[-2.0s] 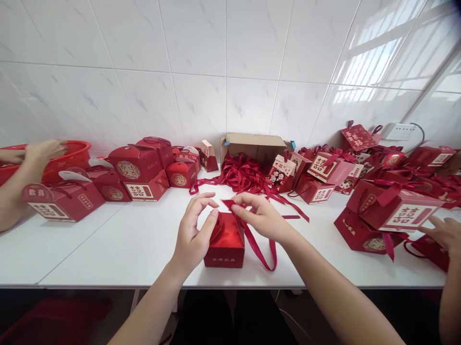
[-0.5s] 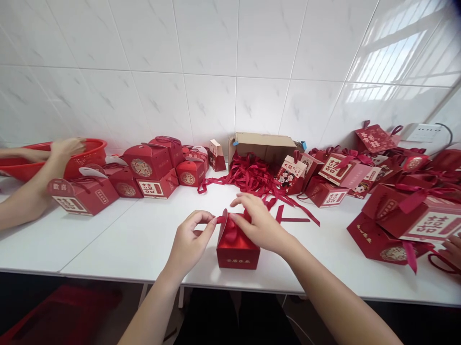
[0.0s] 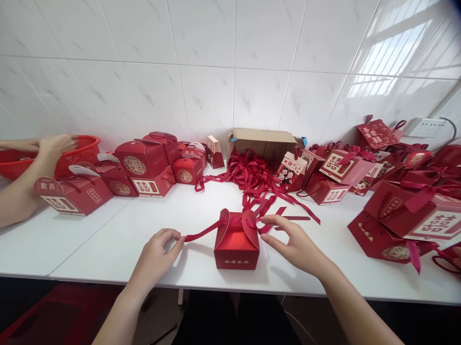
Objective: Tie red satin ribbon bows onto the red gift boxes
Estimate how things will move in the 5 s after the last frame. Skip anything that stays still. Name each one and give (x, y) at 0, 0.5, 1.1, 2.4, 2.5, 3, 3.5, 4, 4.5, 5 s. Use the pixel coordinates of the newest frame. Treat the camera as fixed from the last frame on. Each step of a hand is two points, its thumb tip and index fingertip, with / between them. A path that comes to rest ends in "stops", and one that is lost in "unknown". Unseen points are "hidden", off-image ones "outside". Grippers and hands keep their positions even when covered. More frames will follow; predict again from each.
red satin ribbon: (229, 222) (237, 222) (237, 222) (238, 219) (239, 220) (238, 228) (234, 228) (237, 230) stops
left hand: (183, 236)/(180, 243) (176, 237)/(172, 232) (176, 241)/(176, 232) (200, 216)/(206, 206) (198, 213)/(206, 209) (196, 232)/(196, 232) (188, 236)/(185, 239) (205, 244)/(203, 248) stops
right hand: (264, 235)/(260, 222) (265, 246)/(259, 243) (264, 256)/(254, 241) (276, 213)/(274, 214) (277, 214)/(277, 213) (279, 227)/(283, 229) (286, 236)/(294, 247) (291, 238)/(296, 247) (291, 235)/(297, 237) (292, 235)/(298, 238)

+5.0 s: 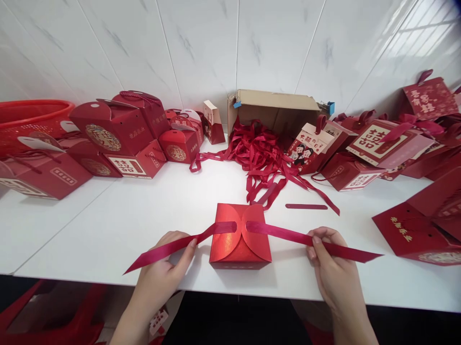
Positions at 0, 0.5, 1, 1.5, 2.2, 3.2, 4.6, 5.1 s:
red gift box with rounded flaps: (240, 237) (240, 237) (240, 237) (240, 237) (240, 237) (240, 237) (240, 248) (241, 247)
red satin ribbon: (240, 227) (239, 222) (240, 224) (239, 231) (246, 184) (240, 161) (239, 220) (239, 221)
left hand: (200, 245)/(196, 248) (171, 229)/(166, 230) (97, 165)/(106, 168) unknown
right hand: (310, 234)/(315, 237) (324, 233)/(330, 234) (393, 180)/(389, 170) (296, 93)/(280, 104) (274, 118)/(243, 154) (295, 157)/(253, 143) (256, 256)/(251, 203) (263, 234)/(255, 208)

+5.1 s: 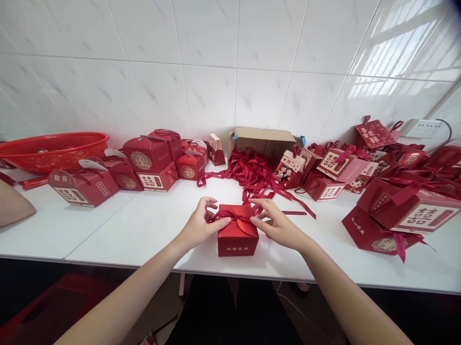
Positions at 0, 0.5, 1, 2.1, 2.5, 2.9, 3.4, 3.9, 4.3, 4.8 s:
red satin ribbon: (236, 218) (239, 217) (238, 217) (241, 215) (240, 215) (238, 212) (245, 214) (239, 211) stops
left hand: (229, 218)/(217, 206) (226, 214)/(212, 227) (221, 209)/(207, 216) (226, 206)/(221, 203) (228, 213)/(215, 222) (240, 195)/(233, 212) (240, 204)/(238, 203) (237, 214)/(232, 215) (235, 213)/(233, 215) (234, 212)/(237, 213)
right hand: (251, 218)/(247, 205) (255, 216)/(268, 225) (268, 209)/(272, 222) (243, 209)/(244, 216) (240, 210)/(238, 215) (236, 215)/(235, 221) (239, 207)/(243, 224) (240, 207)/(254, 207) (238, 213)/(237, 212) (240, 215)/(237, 222)

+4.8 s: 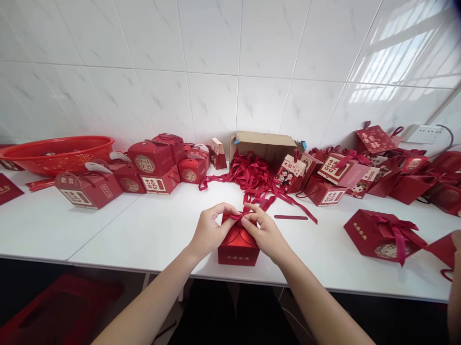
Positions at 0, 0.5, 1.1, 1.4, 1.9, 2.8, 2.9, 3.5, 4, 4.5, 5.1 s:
red gift box with rounded flaps: (238, 243) (240, 241) (238, 249) (240, 250) (236, 250) (234, 249) (235, 250) (232, 253) (233, 248) stops
red satin ribbon: (239, 218) (244, 216) (243, 224) (240, 226) (235, 226) (237, 230) (237, 231) (231, 234) (237, 225) (242, 222) (241, 225)
left hand: (235, 216)/(238, 216) (240, 219)/(239, 217) (233, 220)/(236, 222) (229, 222)/(234, 224) (230, 220)/(231, 224) (238, 219)/(229, 225) (238, 220)/(231, 227) (244, 227)/(230, 230) (244, 231)/(238, 235) (244, 225)/(237, 231) (243, 231)/(227, 235)
right hand: (241, 219)/(238, 226) (243, 213)/(239, 226) (252, 229)/(251, 220) (240, 217)/(241, 212) (254, 233)/(226, 230) (251, 233)/(234, 245) (250, 233)/(234, 245) (252, 226)/(241, 236) (256, 221)/(256, 220) (255, 223)/(255, 226) (256, 218)/(259, 224)

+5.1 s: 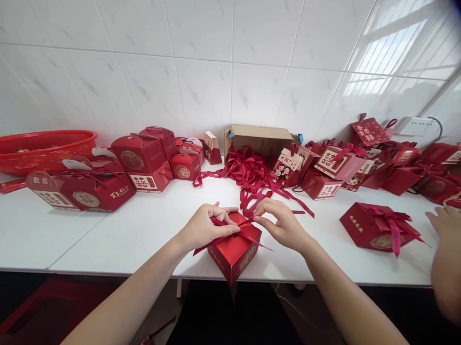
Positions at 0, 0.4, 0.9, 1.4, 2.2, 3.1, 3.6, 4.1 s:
red gift box with rounded flaps: (234, 248) (231, 249) (232, 251) (248, 244) (405, 213) (410, 205) (410, 205) hidden
red satin ribbon: (241, 226) (238, 228) (239, 229) (250, 224) (406, 199) (415, 193) (415, 193) hidden
red satin ribbon: (295, 198) (295, 198) (295, 198) (295, 198) (295, 198) (318, 223) (312, 243) (306, 268)
left hand: (241, 228)/(224, 234) (241, 228)/(224, 233) (242, 228)/(224, 232) (235, 206)/(247, 217) (242, 247)/(242, 225) (247, 259)/(250, 247) (156, 175)/(122, 158) unknown
right hand: (254, 215)/(258, 221) (257, 216)/(260, 222) (259, 217)/(262, 225) (266, 278)/(275, 209) (355, 219)/(402, 215) (347, 247)/(341, 251) unknown

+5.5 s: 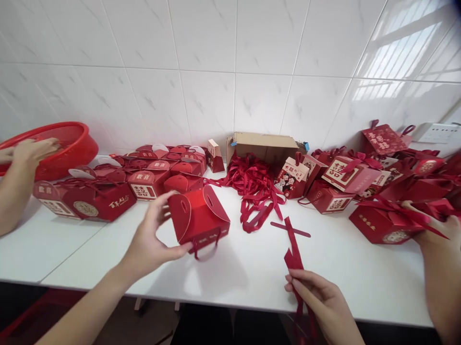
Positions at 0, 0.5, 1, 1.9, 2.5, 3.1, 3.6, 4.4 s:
red gift box with cord handle: (200, 218) (229, 259) (230, 265) (229, 271) (230, 265) (235, 266) (235, 266) (235, 258)
red satin ribbon: (296, 264) (290, 286) (276, 283) (266, 255) (230, 246) (231, 250) (227, 245) (216, 236)
left hand: (193, 237)/(177, 194) (214, 259)/(221, 228) (237, 245)/(244, 237) (222, 225)/(225, 212) (204, 242)/(199, 232) (205, 249)/(200, 236) (214, 231)/(214, 237) (168, 230)/(171, 224)
right hand: (294, 281)/(289, 274) (281, 254)/(273, 249) (250, 240)/(259, 234) (248, 213)/(249, 222) (225, 236)/(232, 247) (219, 237)/(231, 250) (217, 240)/(229, 249) (262, 242)/(256, 233)

